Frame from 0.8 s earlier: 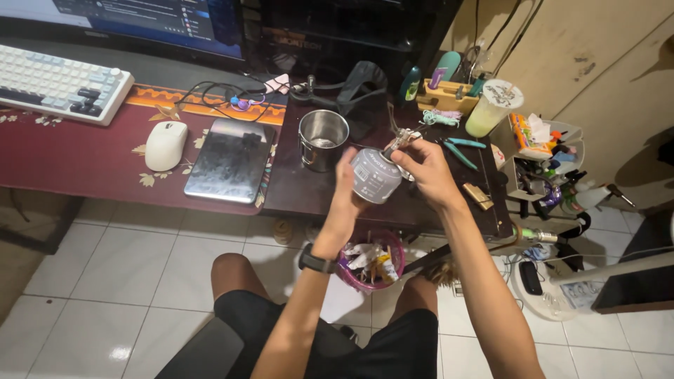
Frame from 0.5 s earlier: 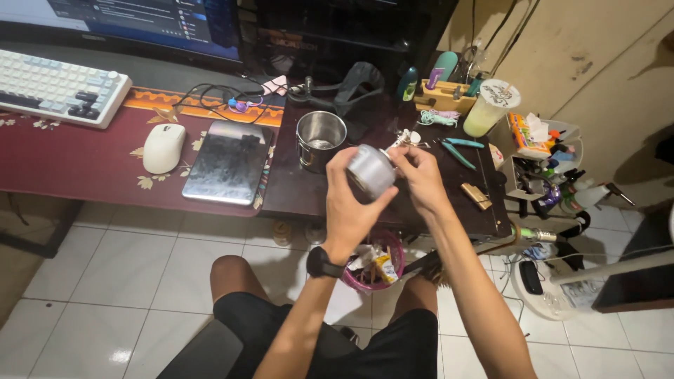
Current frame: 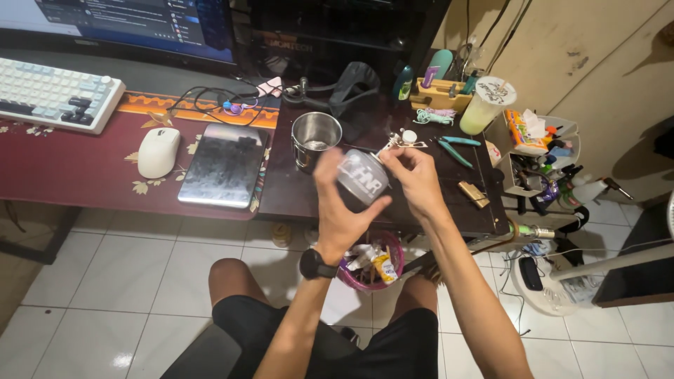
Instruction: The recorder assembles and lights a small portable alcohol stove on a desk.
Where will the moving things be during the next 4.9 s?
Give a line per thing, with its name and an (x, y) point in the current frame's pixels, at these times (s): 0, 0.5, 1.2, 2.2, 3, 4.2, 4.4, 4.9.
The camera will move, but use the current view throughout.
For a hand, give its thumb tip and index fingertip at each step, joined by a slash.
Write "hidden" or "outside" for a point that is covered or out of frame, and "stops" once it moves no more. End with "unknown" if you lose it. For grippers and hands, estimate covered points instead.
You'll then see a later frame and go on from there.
small metal stove burner: (391, 146) (392, 148) (393, 152) (374, 151) (364, 147) (371, 149) stops
left hand: (387, 192)/(352, 161) (392, 199)/(346, 163) (388, 198)/(343, 160) (366, 194)/(344, 153) (347, 182)/(343, 146) (362, 188)/(360, 151) stops
right hand: (383, 156)/(382, 159) (386, 160)/(385, 164) (382, 163)/(385, 168) (369, 163)/(377, 160) (361, 157)/(372, 157) (373, 169)/(383, 173) (372, 171)/(382, 174) (378, 165)/(374, 178)

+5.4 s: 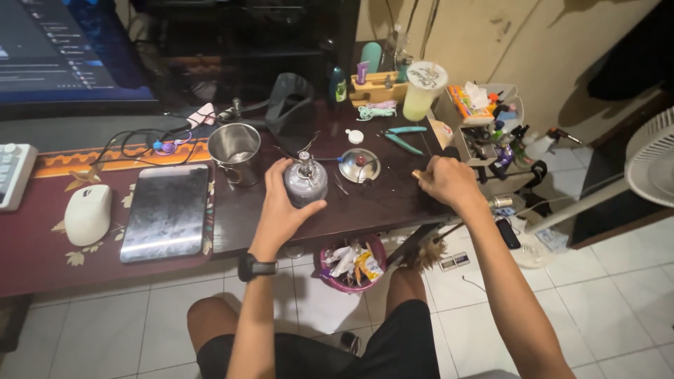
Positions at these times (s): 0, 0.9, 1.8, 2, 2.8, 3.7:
small metal stove burner: (305, 162) (300, 158) stops
gold lighter: (419, 175) (427, 148) (342, 159) (324, 159) (317, 156) (386, 149)
left hand: (324, 206)/(289, 158) (319, 191)/(293, 186) (300, 178)/(292, 187) (299, 179)/(292, 189) (304, 180)/(296, 191) (298, 176)/(296, 188)
right hand: (421, 181)/(434, 173) (420, 158)/(422, 125) (345, 130)/(343, 172) (326, 137)/(332, 173) (322, 143)/(331, 171) (396, 138)/(383, 155)

